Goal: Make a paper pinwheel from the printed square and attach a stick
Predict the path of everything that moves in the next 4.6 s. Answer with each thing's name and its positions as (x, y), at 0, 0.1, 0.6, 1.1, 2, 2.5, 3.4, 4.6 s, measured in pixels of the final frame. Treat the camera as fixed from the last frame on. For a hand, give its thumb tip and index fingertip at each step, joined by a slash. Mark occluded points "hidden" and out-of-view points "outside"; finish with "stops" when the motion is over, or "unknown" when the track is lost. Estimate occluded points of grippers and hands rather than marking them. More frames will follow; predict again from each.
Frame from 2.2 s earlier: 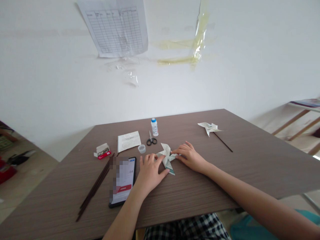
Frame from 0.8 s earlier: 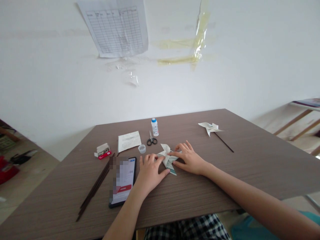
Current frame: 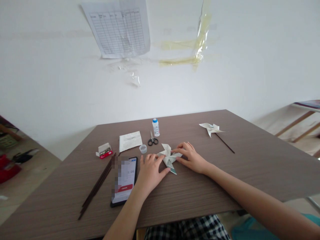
left hand: (166, 168)/(166, 157) (163, 166)/(165, 157) (132, 151)/(135, 157) (102, 144)/(101, 151) (110, 143)/(112, 146) (159, 156)/(163, 159) (171, 154)/(174, 156) (170, 156)/(173, 158)
right hand: (175, 158)/(169, 153) (177, 155)/(172, 151) (179, 154)/(174, 153) (179, 154)/(174, 154) (179, 154)/(174, 154) (178, 154)/(175, 155) (174, 155)/(175, 158) (175, 156)/(175, 158)

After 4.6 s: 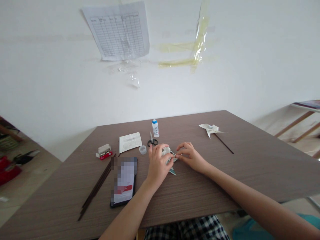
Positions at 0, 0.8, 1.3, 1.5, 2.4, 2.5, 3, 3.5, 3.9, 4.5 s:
left hand: (170, 157)/(173, 159) (171, 157)/(174, 159) (163, 155)/(166, 156) (161, 153)/(162, 152) (163, 158)/(164, 151) (163, 157)/(164, 150) (167, 154)/(159, 146) (170, 156)/(162, 144) (171, 157)/(165, 145) (172, 157)/(165, 145)
right hand: (175, 156)/(174, 159) (174, 158)/(175, 159) (176, 157)/(176, 159) (176, 157)/(176, 159) (175, 159)/(175, 160) (174, 159)/(176, 160) (174, 157)/(174, 158) (175, 158)/(174, 159) (174, 158)/(174, 159) (176, 158)/(176, 152)

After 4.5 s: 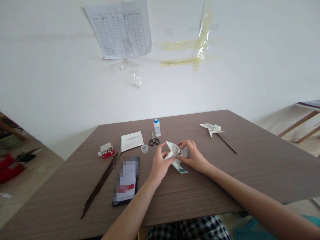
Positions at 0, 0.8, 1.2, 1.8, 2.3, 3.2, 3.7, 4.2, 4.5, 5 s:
printed paper pinwheel: (175, 156) (170, 156) (171, 157) (168, 158) (167, 159) (167, 159) (167, 159) (167, 159) (171, 160) (171, 158)
left hand: (174, 157)/(167, 144) (165, 156)/(162, 143) (165, 158)/(163, 144) (157, 156)/(157, 148) (109, 147)/(111, 149) (107, 147)/(109, 151) (110, 143)/(110, 149) (150, 150)/(151, 153) (169, 156)/(171, 158) (170, 158)/(173, 159)
right hand: (178, 157)/(178, 152) (179, 158)/(175, 151) (178, 158)/(173, 152) (178, 158)/(173, 154) (178, 159)/(173, 155) (179, 158)/(175, 155) (179, 157)/(175, 154) (178, 154)/(175, 154) (177, 155)/(176, 156) (175, 159)/(175, 160)

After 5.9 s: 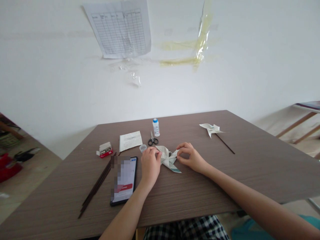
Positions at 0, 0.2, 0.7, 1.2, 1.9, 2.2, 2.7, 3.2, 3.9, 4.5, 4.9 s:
printed paper pinwheel: (167, 159) (167, 159) (169, 159) (169, 159) (172, 155) (173, 155) (175, 155) (174, 156) (175, 159) stops
left hand: (159, 153)/(161, 155) (157, 151)/(159, 154) (160, 153)/(159, 155) (165, 156)/(163, 158) (169, 156)/(165, 152) (171, 157)/(167, 151) (174, 159)/(168, 151) stops
right hand: (176, 157)/(177, 159) (177, 157)/(178, 159) (176, 156)/(177, 158) (176, 159)/(177, 160) (175, 158)/(175, 159) (175, 158)/(175, 159) (175, 159)/(174, 160) (176, 159)/(176, 152) (175, 160)/(174, 157) stops

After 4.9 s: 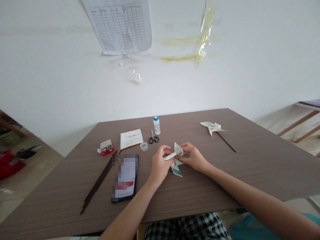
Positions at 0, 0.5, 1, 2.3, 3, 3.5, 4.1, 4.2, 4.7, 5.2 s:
printed paper pinwheel: (175, 157) (176, 156) (176, 156) (177, 156) (177, 158) (175, 156) (172, 150) (173, 150) (175, 154) (176, 155)
left hand: (175, 157)/(170, 150) (174, 157)/(170, 150) (174, 157)/(170, 150) (172, 158)/(170, 149) (173, 161)/(170, 149) (170, 154)/(169, 150) (163, 148)/(162, 146) (166, 148)/(163, 146) (169, 152)/(166, 146) (172, 154)/(169, 146)
right hand: (175, 157)/(175, 156) (175, 158)/(174, 156) (176, 157)/(175, 155) (176, 157)/(176, 155) (175, 158)/(177, 158) (175, 159)/(176, 154) (174, 152)/(179, 136) (175, 152)/(181, 135) (176, 156)/(179, 154) (177, 158)/(178, 156)

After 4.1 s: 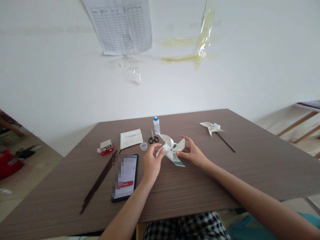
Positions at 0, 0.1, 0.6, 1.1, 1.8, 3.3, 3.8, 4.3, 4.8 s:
printed paper pinwheel: (171, 150) (173, 150) (174, 154) (176, 155) stops
thin dark brown stick: hidden hidden hidden hidden hidden (104, 171) (109, 165) (150, 167) (151, 171)
left hand: (163, 148)/(162, 146) (165, 148)/(163, 146) (169, 152)/(166, 146) (172, 154)/(169, 146) (148, 152)/(150, 153) (109, 159)/(112, 164) (119, 152)/(122, 156) (153, 158)/(155, 161) (155, 161)/(157, 161)
right hand: (174, 152)/(179, 136) (175, 152)/(181, 135) (175, 156)/(178, 154) (177, 158)/(177, 156) (179, 156)/(177, 151) (181, 149)/(179, 145) stops

